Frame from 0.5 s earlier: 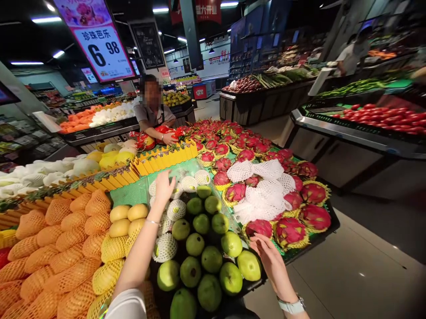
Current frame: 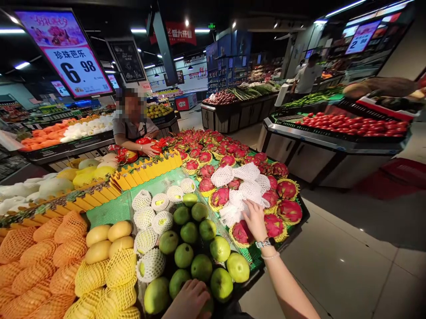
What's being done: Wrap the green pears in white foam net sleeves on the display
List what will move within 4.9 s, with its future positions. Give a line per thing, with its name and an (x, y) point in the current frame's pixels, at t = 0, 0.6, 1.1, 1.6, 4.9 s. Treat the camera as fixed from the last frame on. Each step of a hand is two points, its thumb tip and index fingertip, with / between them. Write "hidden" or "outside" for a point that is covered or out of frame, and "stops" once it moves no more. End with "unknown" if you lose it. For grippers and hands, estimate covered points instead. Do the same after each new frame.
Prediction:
white foam net sleeve: (234, 212) (235, 211) (239, 220) (203, 283) (186, 283)
right hand: (243, 210)/(241, 201) (248, 205)/(243, 202) (250, 215)/(248, 213) (215, 293)/(199, 264) (193, 270)/(194, 270)

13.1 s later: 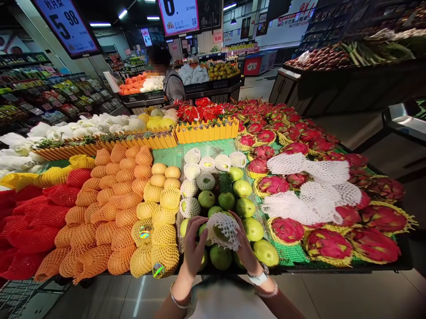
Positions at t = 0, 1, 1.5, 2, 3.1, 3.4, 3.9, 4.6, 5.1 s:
white foam net sleeve: (224, 230) (220, 243) (217, 250) (217, 256) (217, 235) (218, 235) (219, 233) (222, 230) (212, 228)
green pear: (222, 232) (219, 248) (216, 253) (217, 258) (217, 236) (219, 234) (220, 231) (221, 231) (210, 229)
left hand: (205, 228)/(209, 224) (209, 222)/(210, 228) (209, 237)/(217, 238) (209, 240)/(219, 237) (212, 250)/(206, 220) (207, 248)/(205, 240) (210, 247)/(211, 252) (210, 248)/(199, 226) (211, 233)/(203, 218)

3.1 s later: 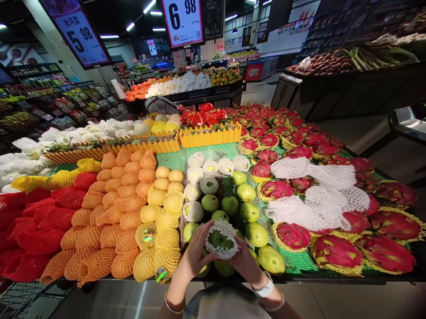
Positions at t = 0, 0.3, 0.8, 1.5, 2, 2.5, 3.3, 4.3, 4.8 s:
white foam net sleeve: (222, 240) (223, 240) (223, 238) (226, 234) (216, 232) (221, 236) (212, 239) (228, 239) (207, 228)
green pear: (221, 241) (223, 239) (224, 235) (225, 235) (214, 233) (218, 237) (215, 240) (226, 239) (209, 228)
left hand: (216, 255)/(210, 224) (212, 252)/(209, 245) (214, 252)/(215, 257) (215, 253)/(203, 230) (215, 237)/(207, 222) (214, 235)/(214, 222) (200, 231)/(200, 223) (231, 254)/(228, 236) (191, 225)/(198, 219)
right hand: (233, 235)/(222, 234) (235, 234)/(218, 236) (237, 233)/(220, 237) (238, 230)/(228, 228) (228, 235)/(222, 221) (225, 243)/(222, 227) (229, 241)/(220, 223) (237, 228)/(225, 226) (234, 231)/(226, 215)

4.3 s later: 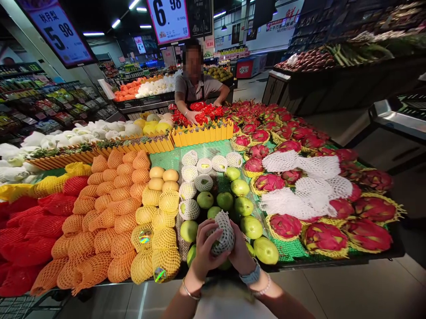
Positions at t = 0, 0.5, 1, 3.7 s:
white foam net sleeve: (223, 233) (202, 224) (223, 226) (237, 224)
green pear: (221, 234) (204, 224) (223, 226) (236, 224)
left hand: (226, 247)/(222, 230) (187, 223)/(194, 216) (211, 230)/(210, 217) (244, 237)/(232, 212)
right hand: (231, 223)/(220, 221) (228, 225)/(220, 210) (236, 215)/(230, 206) unknown

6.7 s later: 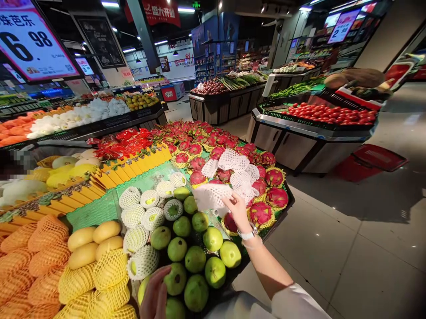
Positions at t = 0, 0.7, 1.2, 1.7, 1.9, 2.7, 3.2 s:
white foam net sleeve: (212, 197) (199, 267) (188, 275) (196, 270) (200, 266) (189, 251) (186, 258)
left hand: (163, 283)/(168, 273) (185, 264)/(184, 282) (166, 272)/(174, 279) (185, 295)/(192, 301) (185, 294)/(192, 289) (192, 267)/(193, 281) (187, 273)/(188, 281)
right hand: (221, 197)/(223, 199) (212, 257)/(220, 270) (205, 269)/(199, 278) unknown

